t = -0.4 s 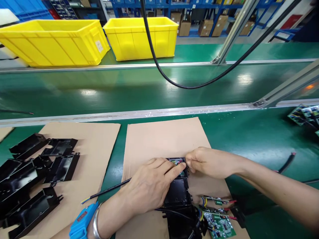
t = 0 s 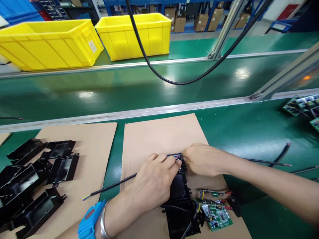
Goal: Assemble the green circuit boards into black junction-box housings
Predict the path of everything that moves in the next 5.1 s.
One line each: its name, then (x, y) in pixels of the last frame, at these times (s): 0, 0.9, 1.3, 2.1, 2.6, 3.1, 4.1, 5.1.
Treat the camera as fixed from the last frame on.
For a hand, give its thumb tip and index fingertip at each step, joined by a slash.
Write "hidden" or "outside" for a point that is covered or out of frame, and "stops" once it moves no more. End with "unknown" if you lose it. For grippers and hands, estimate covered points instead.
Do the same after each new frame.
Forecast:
black housing with wired circuit board: (176, 163) (184, 178) (175, 120) (144, 95) stops
black junction-box housing: (178, 188) (178, 188) (178, 188) (178, 188) (177, 188) (181, 175) (173, 175) (172, 172)
green circuit board with cables: (212, 193) (212, 193) (212, 193) (206, 196) (202, 197) (199, 183) (171, 168) (170, 172)
black junction-box housing: (63, 169) (63, 169) (63, 170) (64, 171) (110, 173) stops
left hand: (167, 175)/(180, 164) (153, 174)/(166, 161) (137, 126)/(138, 128) (78, 168)/(82, 160) (161, 176)/(161, 168) (218, 218)/(200, 194) (172, 186)/(167, 163) (157, 177)/(158, 181)
right hand: (188, 159)/(192, 168) (199, 166)/(191, 155) (198, 113)/(195, 114) unknown

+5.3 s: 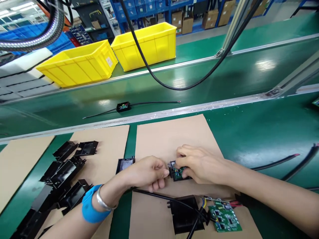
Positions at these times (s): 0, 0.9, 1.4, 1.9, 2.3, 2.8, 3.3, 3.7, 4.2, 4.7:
black junction-box housing: (179, 171) (183, 170) (185, 174) (184, 168) (183, 164) (180, 162) (177, 161) (177, 159) (177, 163) (181, 163)
green circuit board with cables: (179, 172) (180, 172) (184, 174) (185, 167) (184, 165) (182, 164) (180, 163) (180, 160) (179, 163) (181, 164)
left hand: (171, 176)/(165, 182) (163, 178)/(171, 173) (167, 171)/(170, 172) (176, 183)/(185, 178) (177, 180)/(187, 174) (175, 183)/(186, 174) (174, 183)/(186, 174) (175, 186)/(185, 177) (173, 181)/(188, 164) (156, 173)/(162, 160)
right hand: (185, 170)/(185, 172) (183, 172)/(182, 172) (173, 171)/(173, 161) (190, 179)/(187, 159) (194, 180)/(187, 160) (203, 163)/(194, 170) (204, 161)/(196, 168) (196, 166)/(197, 171) (200, 162)/(191, 164) (211, 161)/(205, 156)

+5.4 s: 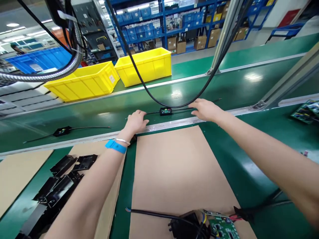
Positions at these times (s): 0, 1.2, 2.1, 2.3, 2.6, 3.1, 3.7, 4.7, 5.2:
black junction-box housing: (166, 111) (84, 134) stops
green circuit board with cables: (166, 111) (84, 134) stops
black junction-box housing: (133, 139) (133, 139) (187, 201) (188, 200) (185, 201) (182, 197) (180, 198) (190, 192) (192, 196)
green circuit board with cables: (224, 228) (183, 188) (187, 198) (185, 199) (183, 200) (181, 199) (181, 199) (189, 196) (191, 196)
left hand: (147, 121)/(146, 116) (181, 190)/(170, 203) (182, 216)/(181, 190) (178, 209)/(181, 190) (175, 210)/(179, 189) (171, 197)/(169, 212) (166, 197)/(168, 204) (177, 210)/(183, 210) (184, 213)/(193, 207)
right hand: (193, 113)/(189, 111) (201, 187)/(205, 192) (197, 199)/(192, 197) (192, 200)/(192, 200) (190, 194)/(187, 197) (188, 194)/(189, 201) (187, 202)/(189, 210) (204, 208)/(187, 183) (200, 209)/(191, 191)

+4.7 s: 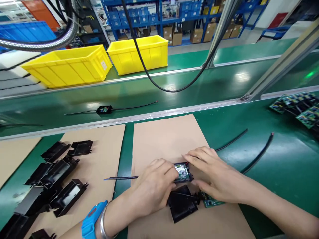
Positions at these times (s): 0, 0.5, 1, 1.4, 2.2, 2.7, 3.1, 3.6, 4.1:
black junction-box housing: (182, 173) (183, 172) (182, 171) (181, 171) (181, 169) (179, 170) (179, 170) (182, 165) (178, 166)
green circuit board with cables: (182, 173) (183, 173) (182, 172) (182, 171) (182, 170) (179, 171) (179, 171) (181, 164) (177, 166)
left hand: (172, 182)/(177, 182) (178, 184)/(186, 180) (176, 187)/(183, 179) (172, 184)/(181, 183) (174, 183)/(184, 178) (169, 178)/(174, 164) (172, 184)/(173, 164) (178, 183)/(189, 168) (162, 176)/(166, 159)
right hand: (194, 179)/(181, 161) (191, 182)/(183, 168) (199, 168)/(196, 175) (200, 167)/(201, 175) (199, 167)/(194, 166) (206, 166)/(199, 164) (203, 157)/(201, 159) (195, 163)/(191, 165) (204, 157)/(202, 157)

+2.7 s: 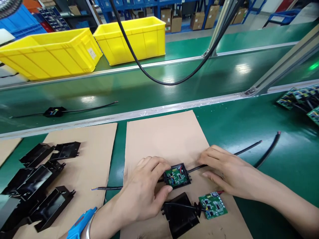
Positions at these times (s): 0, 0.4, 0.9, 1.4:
black junction-box housing: (176, 177) (176, 175) (180, 169) (175, 170)
green circuit board with cables: (176, 177) (176, 175) (179, 167) (175, 170)
left hand: (166, 186)/(171, 169) (169, 191)/(170, 167) (175, 190)/(188, 172) (158, 182)/(162, 162)
right hand: (208, 171)/(200, 168) (204, 160)/(202, 161) (195, 166)/(190, 169) (206, 159)/(203, 159)

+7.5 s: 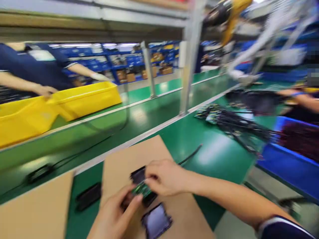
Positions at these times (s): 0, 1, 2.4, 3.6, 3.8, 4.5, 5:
green circuit board with cables: (142, 191) (144, 201) (146, 196) (144, 198) (144, 198) (146, 194) (149, 192)
left hand: (140, 197)/(141, 196) (145, 209)/(142, 192) (134, 199)/(136, 201) (128, 211)/(138, 200) (129, 206)/(137, 203) (133, 210)/(141, 203) (138, 210)/(152, 199)
right hand: (147, 184)/(148, 184) (151, 193)/(150, 195) (146, 191)/(148, 195) (150, 196)/(151, 195) (144, 198)/(147, 194) (152, 186)/(153, 182) (163, 182)/(162, 190)

